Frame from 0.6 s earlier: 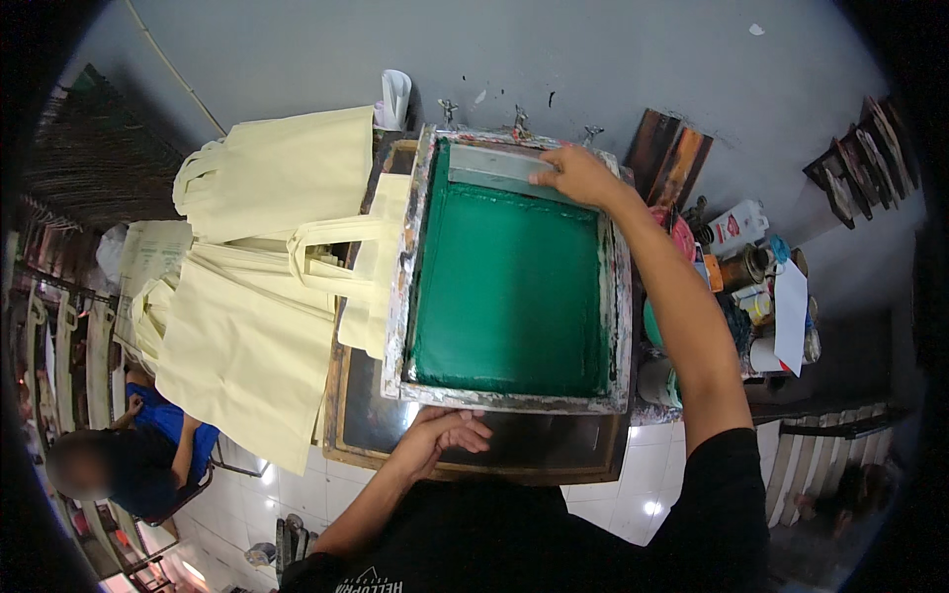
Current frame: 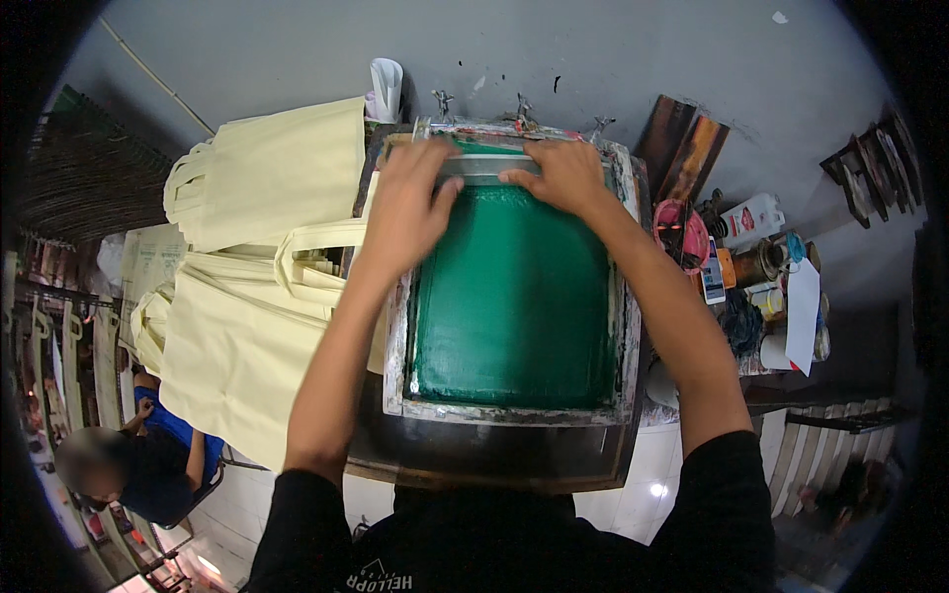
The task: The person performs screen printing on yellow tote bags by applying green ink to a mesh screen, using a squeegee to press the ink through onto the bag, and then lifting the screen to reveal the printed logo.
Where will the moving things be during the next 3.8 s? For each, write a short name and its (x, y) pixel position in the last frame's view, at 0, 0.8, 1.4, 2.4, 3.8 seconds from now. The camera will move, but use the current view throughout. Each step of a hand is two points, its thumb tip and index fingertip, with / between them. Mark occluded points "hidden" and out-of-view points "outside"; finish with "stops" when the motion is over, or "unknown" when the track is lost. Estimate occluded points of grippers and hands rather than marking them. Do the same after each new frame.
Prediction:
screen printing frame with green mesh: (513, 279) (513, 279) (536, 270) (594, 69) (591, 76)
metal squeegee: (489, 168) (492, 357) (503, 361) hidden hidden
yellow tote bag: (378, 282) (378, 282) (378, 282) (277, 320) hidden
left hand: (461, 188)/(458, 170) (448, 357)/(447, 347) (425, 410)/(290, 337) (358, 252)/(335, 220) (621, 264)/(595, 206)
right hand: (504, 178)/(535, 160) (512, 366)/(549, 351) (598, 379)/(599, 359) outside outside

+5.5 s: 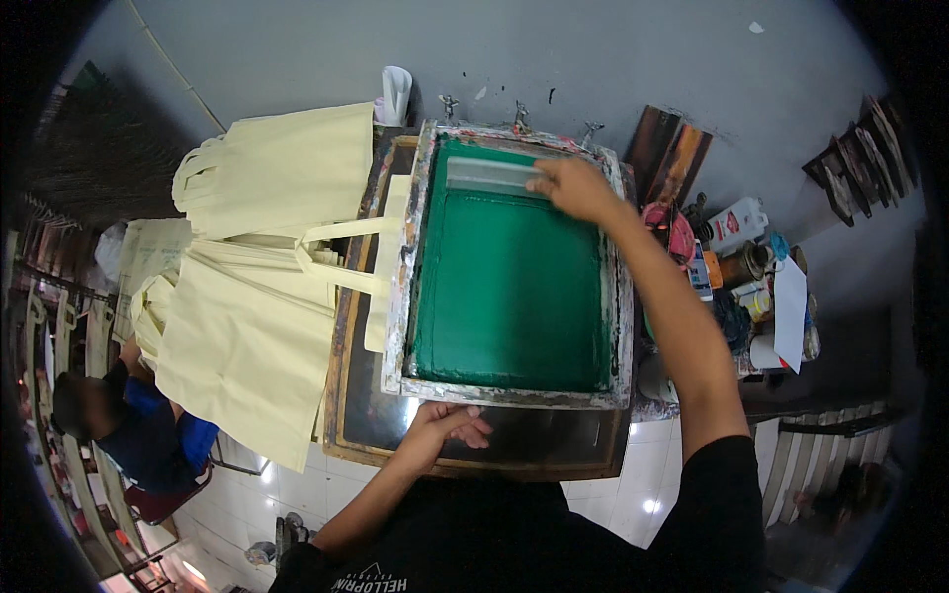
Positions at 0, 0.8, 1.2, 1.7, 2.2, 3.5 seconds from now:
screen printing frame with green mesh: (510, 271) (509, 267) (509, 267) (512, 272) (555, 108) hidden
metal squeegee: (507, 173) (501, 186) (495, 284) (495, 370) hidden hidden
yellow tote bag: (385, 267) (385, 267) (385, 267) (385, 267) (499, 271) (202, 328)
left hand: (472, 407)/(481, 412) (474, 184)/(465, 172) (464, 287)/(453, 272) (431, 399)/(382, 334) (388, 293)/(357, 241) (310, 325)/(309, 303)
right hand: (531, 186)/(532, 168) (515, 198)/(555, 193) (514, 299)/(554, 287) (541, 384)/(558, 368) (675, 58)/(689, 38) unknown

